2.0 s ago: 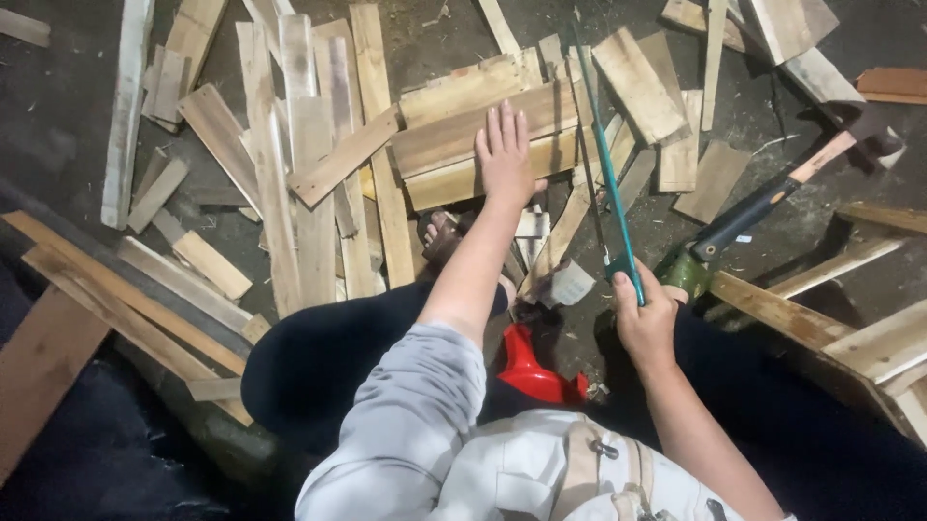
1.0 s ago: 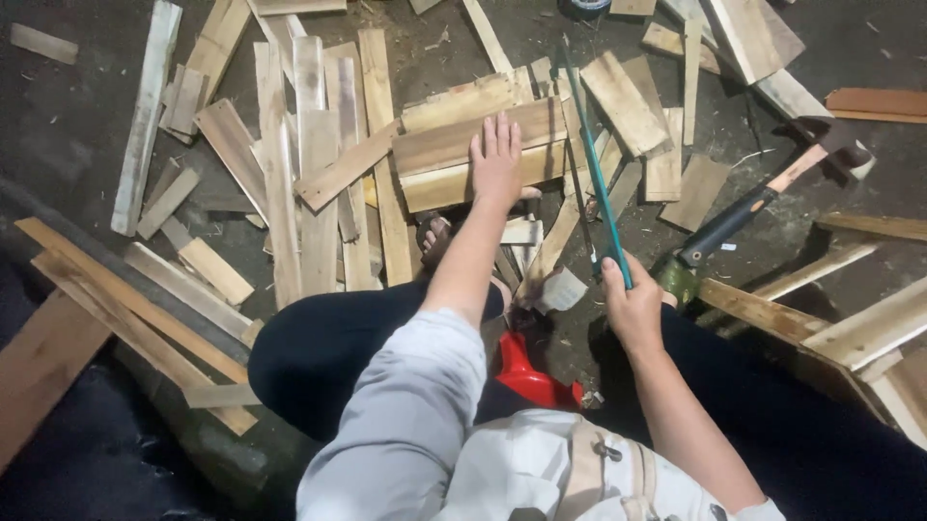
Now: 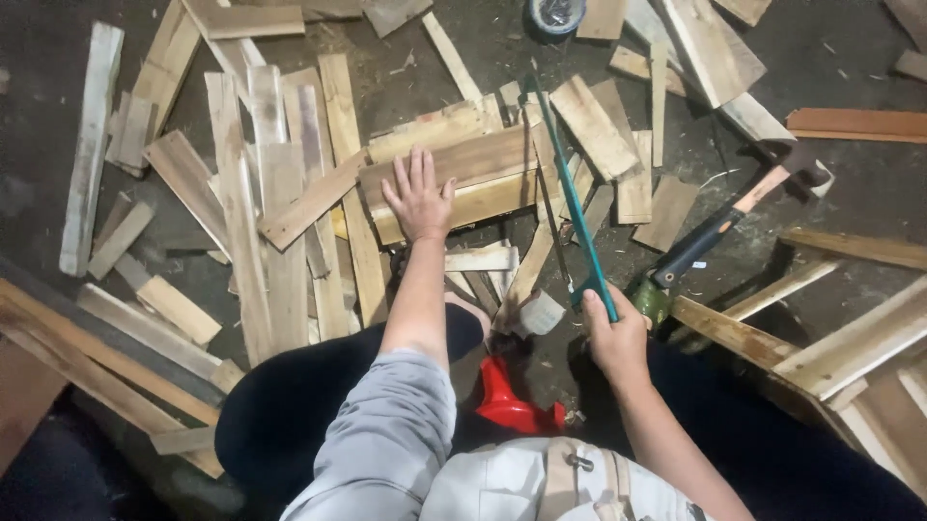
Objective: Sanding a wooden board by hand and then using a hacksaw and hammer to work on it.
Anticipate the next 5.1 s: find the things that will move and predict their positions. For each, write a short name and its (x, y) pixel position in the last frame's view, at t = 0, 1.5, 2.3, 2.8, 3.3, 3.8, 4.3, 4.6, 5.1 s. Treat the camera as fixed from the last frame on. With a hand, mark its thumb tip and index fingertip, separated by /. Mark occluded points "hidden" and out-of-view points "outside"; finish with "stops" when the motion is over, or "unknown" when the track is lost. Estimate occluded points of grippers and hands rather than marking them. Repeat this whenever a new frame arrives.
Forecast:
teal hacksaw: (568, 200) (601, 190) hidden hidden hidden (602, 200) (559, 204) (558, 200) (542, 151)
left hand: (453, 182)/(427, 151) (438, 188)/(418, 163) (720, 423)/(816, 362) outside outside (425, 133)/(415, 123) (463, 161)/(426, 138) (446, 165)/(409, 141) (449, 171)/(412, 143)
right hand: (585, 298)/(590, 284) (617, 231)/(619, 248) unknown

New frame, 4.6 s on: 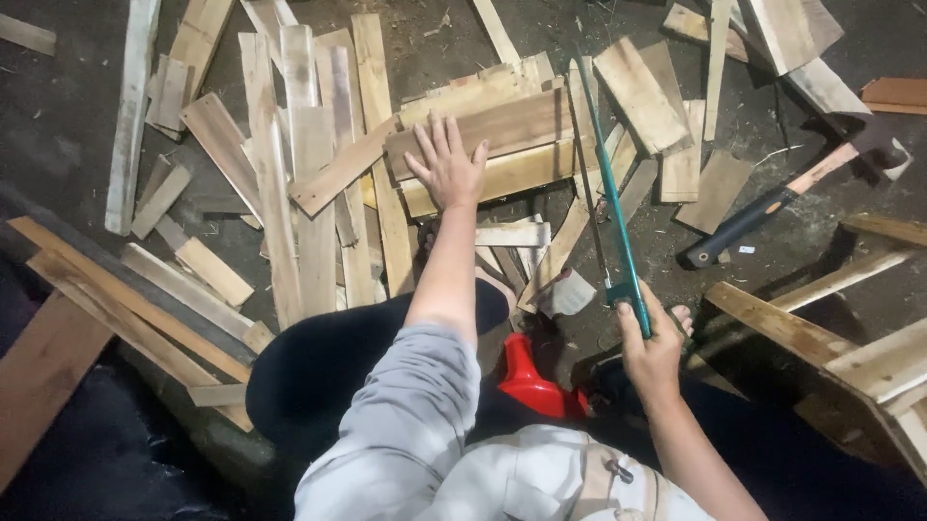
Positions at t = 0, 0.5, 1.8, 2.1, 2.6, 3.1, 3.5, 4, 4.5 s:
teal hacksaw: (605, 185) (593, 132) (692, 174) (697, 172) (643, 183) (622, 191) (621, 190) (618, 212) (609, 197)
pale yellow wooden board: (490, 178) (490, 178) (509, 181) (496, 130) (490, 131) (483, 136) (483, 141) (477, 153) (467, 152)
brown wooden board: (482, 133) (482, 133) (482, 133) (482, 133) (482, 133) (482, 133) (471, 121) (469, 129) (455, 136)
left hand: (485, 144)/(449, 117) (488, 150)/(452, 120) (461, 201)/(462, 163) (443, 163)/(440, 127) (461, 164)/(424, 104) (392, 153)/(389, 141) (388, 151)/(383, 148) (390, 151)/(379, 141) (507, 166)/(500, 114)
right hand: (623, 308)/(637, 282) (602, 236)/(614, 213) (704, 287)/(713, 255) (705, 287)/(712, 255) (668, 287)/(671, 256) (647, 289)/(652, 260) (639, 284)/(652, 256) (640, 296)/(652, 270) (631, 309)/(644, 276)

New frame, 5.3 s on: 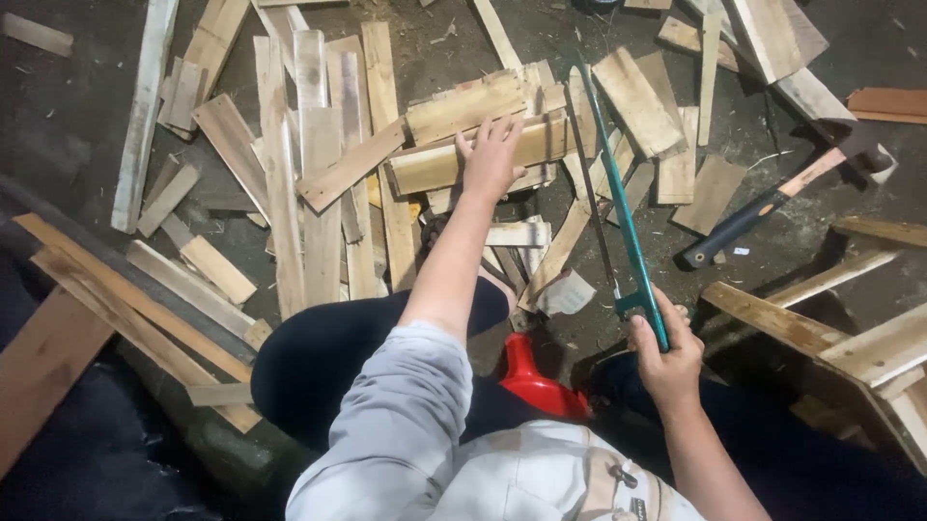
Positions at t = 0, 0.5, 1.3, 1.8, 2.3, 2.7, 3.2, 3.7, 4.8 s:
teal hacksaw: (616, 203) (612, 209) (599, 199) (596, 209) (587, 144) (591, 105) (598, 169) (629, 124) (684, 153)
pale yellow wooden board: (479, 156) (484, 156) (484, 157) (486, 159) (484, 164) (485, 165) (488, 167) (488, 170) (617, 176)
left hand: (522, 172)/(520, 125) (541, 174)/(520, 114) (552, 163)/(539, 112) (549, 161)/(543, 114) (551, 164)/(542, 115) (554, 170)/(544, 119) (555, 174)/(543, 121) (548, 177)/(544, 118) (619, 170)/(599, 161)
right hand: (637, 317)/(651, 285) (627, 321)/(642, 289) (612, 304)/(623, 273) (604, 320)/(614, 295) (597, 252)/(607, 236) (593, 210)/(599, 214) (606, 287)/(608, 269) (620, 191)/(618, 193) (668, 166)/(656, 180)

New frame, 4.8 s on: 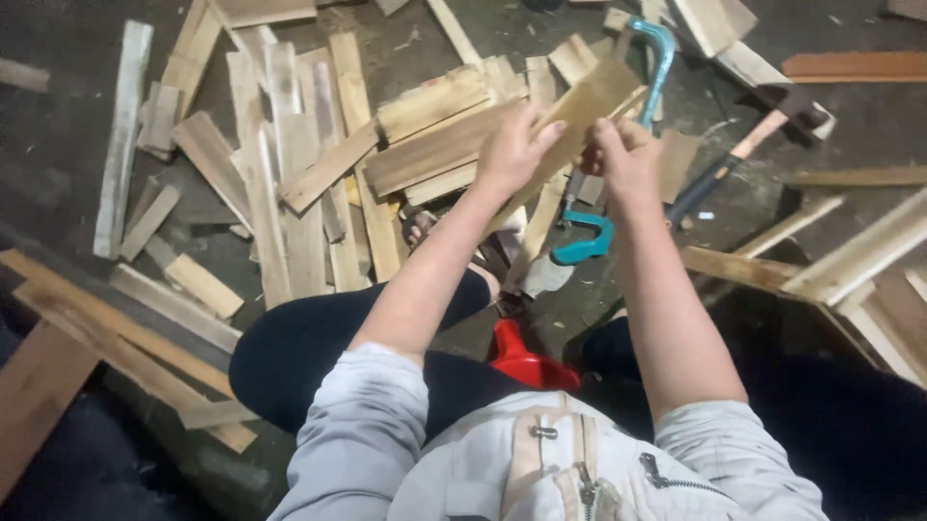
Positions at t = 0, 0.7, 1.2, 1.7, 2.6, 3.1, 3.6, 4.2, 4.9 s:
claw hammer with black grip: (733, 156) (733, 156) (733, 156) (733, 156) (752, 144) (672, 97) (515, 159) (504, 155) (497, 161)
pale yellow wooden board: (562, 137) (518, 117) (458, 136) (491, 131) (478, 130) (458, 111) (425, 124) stops
small wood offcut: hidden (673, 146) hidden hidden hidden (656, 204) stops
left hand: (562, 130)/(545, 128) (513, 120)/(506, 126) (423, 77)/(434, 99) (413, 126)/(413, 133) (421, 151)/(421, 162) (388, 138)/(398, 135) (357, 135)/(346, 110) (356, 134)/(344, 118) (357, 137)/(339, 119)
right hand: (604, 121)/(596, 136) (646, 127)/(633, 143) (648, 158)/(639, 153) (610, 145)/(648, 122) (704, 178)/(729, 177) (617, 155)/(622, 146) (518, 191)/(520, 191) (512, 196)/(520, 182) (507, 198)/(508, 196)

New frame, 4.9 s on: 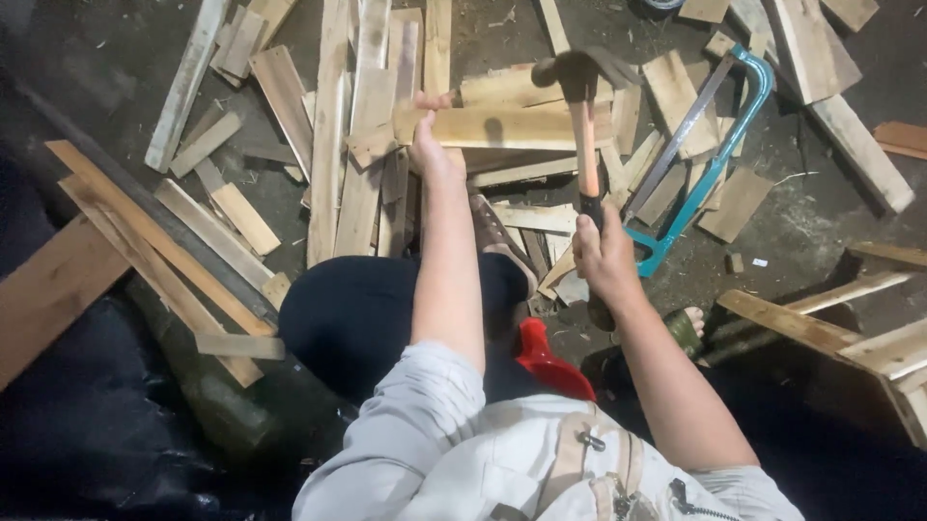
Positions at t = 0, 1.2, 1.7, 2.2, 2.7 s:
claw hammer with black grip: (588, 181) (589, 180) (577, 196) (601, 182) (744, 230)
pale yellow wooden board: (504, 124) (504, 123) (504, 125) (502, 125) (491, 161)
left hand: (433, 117)/(419, 94) (433, 114)/(421, 91) (440, 112)/(427, 89) (429, 116)/(424, 107) (341, 135)/(404, 108)
right hand: (583, 220)/(581, 217) (585, 215)/(584, 215) (574, 226)/(582, 224) (594, 211)/(594, 209) (706, 254)/(732, 251)

